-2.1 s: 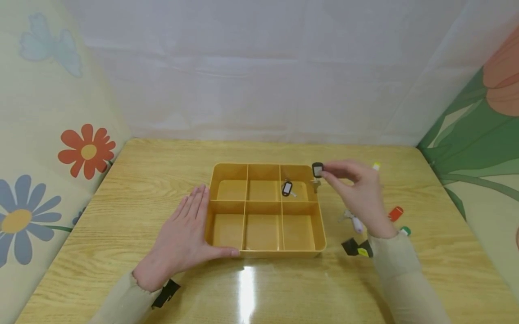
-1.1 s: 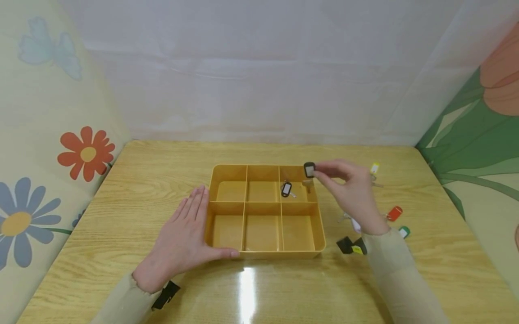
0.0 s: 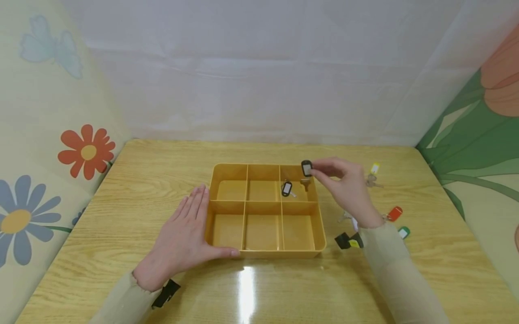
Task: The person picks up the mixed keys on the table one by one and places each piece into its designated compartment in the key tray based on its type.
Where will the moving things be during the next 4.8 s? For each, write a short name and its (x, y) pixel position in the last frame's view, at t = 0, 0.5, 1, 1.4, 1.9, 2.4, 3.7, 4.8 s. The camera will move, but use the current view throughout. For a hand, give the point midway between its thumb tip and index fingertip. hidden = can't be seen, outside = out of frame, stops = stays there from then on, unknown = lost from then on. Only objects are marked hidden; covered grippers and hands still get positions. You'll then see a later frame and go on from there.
key with black tag: (307, 174) (307, 177) (305, 182) (304, 181) (293, 187) stops
right hand: (302, 169) (302, 173) (301, 178) (299, 177) (299, 173) (302, 175) (315, 179) (325, 182)

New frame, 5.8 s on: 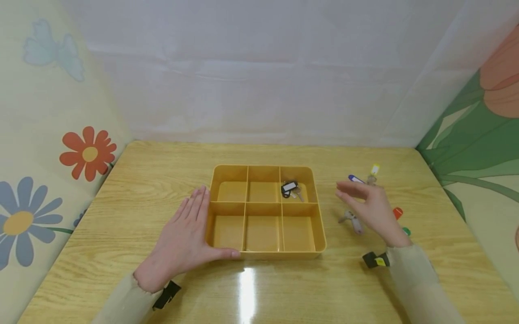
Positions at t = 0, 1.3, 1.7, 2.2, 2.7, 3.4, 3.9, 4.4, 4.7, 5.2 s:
right hand: (329, 189) (336, 195) (339, 198) (341, 201) (341, 206) (338, 212) (338, 212) (337, 215) stops

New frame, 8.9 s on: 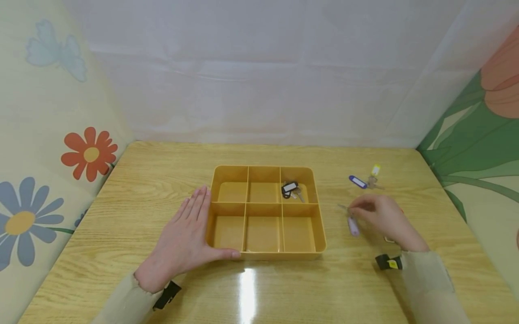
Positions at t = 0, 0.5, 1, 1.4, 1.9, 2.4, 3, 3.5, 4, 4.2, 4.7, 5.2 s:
key with lilac tag: (351, 219) (350, 214) (349, 210) (348, 208) (346, 204) (345, 203) (344, 203) (343, 203) (341, 203) (339, 204) stops
right hand: (341, 209) (342, 205) (342, 202) (342, 201) (341, 200) (340, 200) (339, 200) (337, 200) (335, 200) (335, 200) (333, 201) (330, 201)

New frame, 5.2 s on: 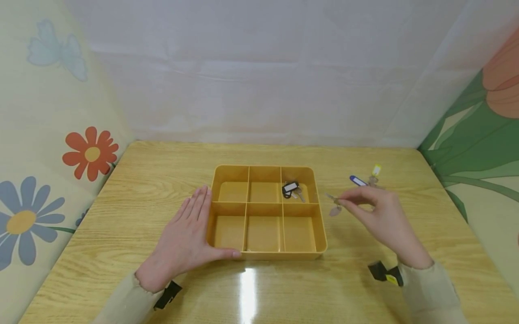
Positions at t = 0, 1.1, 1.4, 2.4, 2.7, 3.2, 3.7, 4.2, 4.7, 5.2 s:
key with lilac tag: (336, 204) (332, 203) (331, 203) (322, 206) (321, 209) (318, 212) (316, 214) (315, 217) (312, 220) (310, 223)
right hand: (331, 201) (330, 201) (328, 201) (320, 204) (319, 206) (316, 210) (312, 212) (310, 214) (310, 217) (306, 221)

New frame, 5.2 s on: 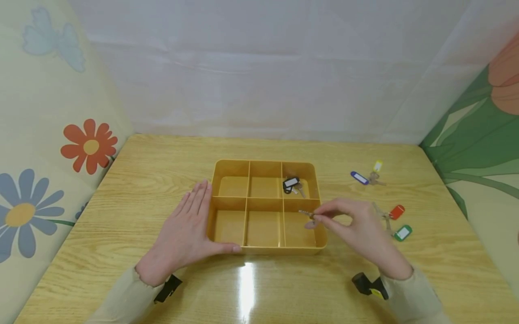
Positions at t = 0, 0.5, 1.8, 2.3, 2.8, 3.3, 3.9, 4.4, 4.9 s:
right hand: (306, 217) (304, 222) (306, 210) (310, 205) (320, 197) (332, 190) (344, 184) (353, 179) (361, 173)

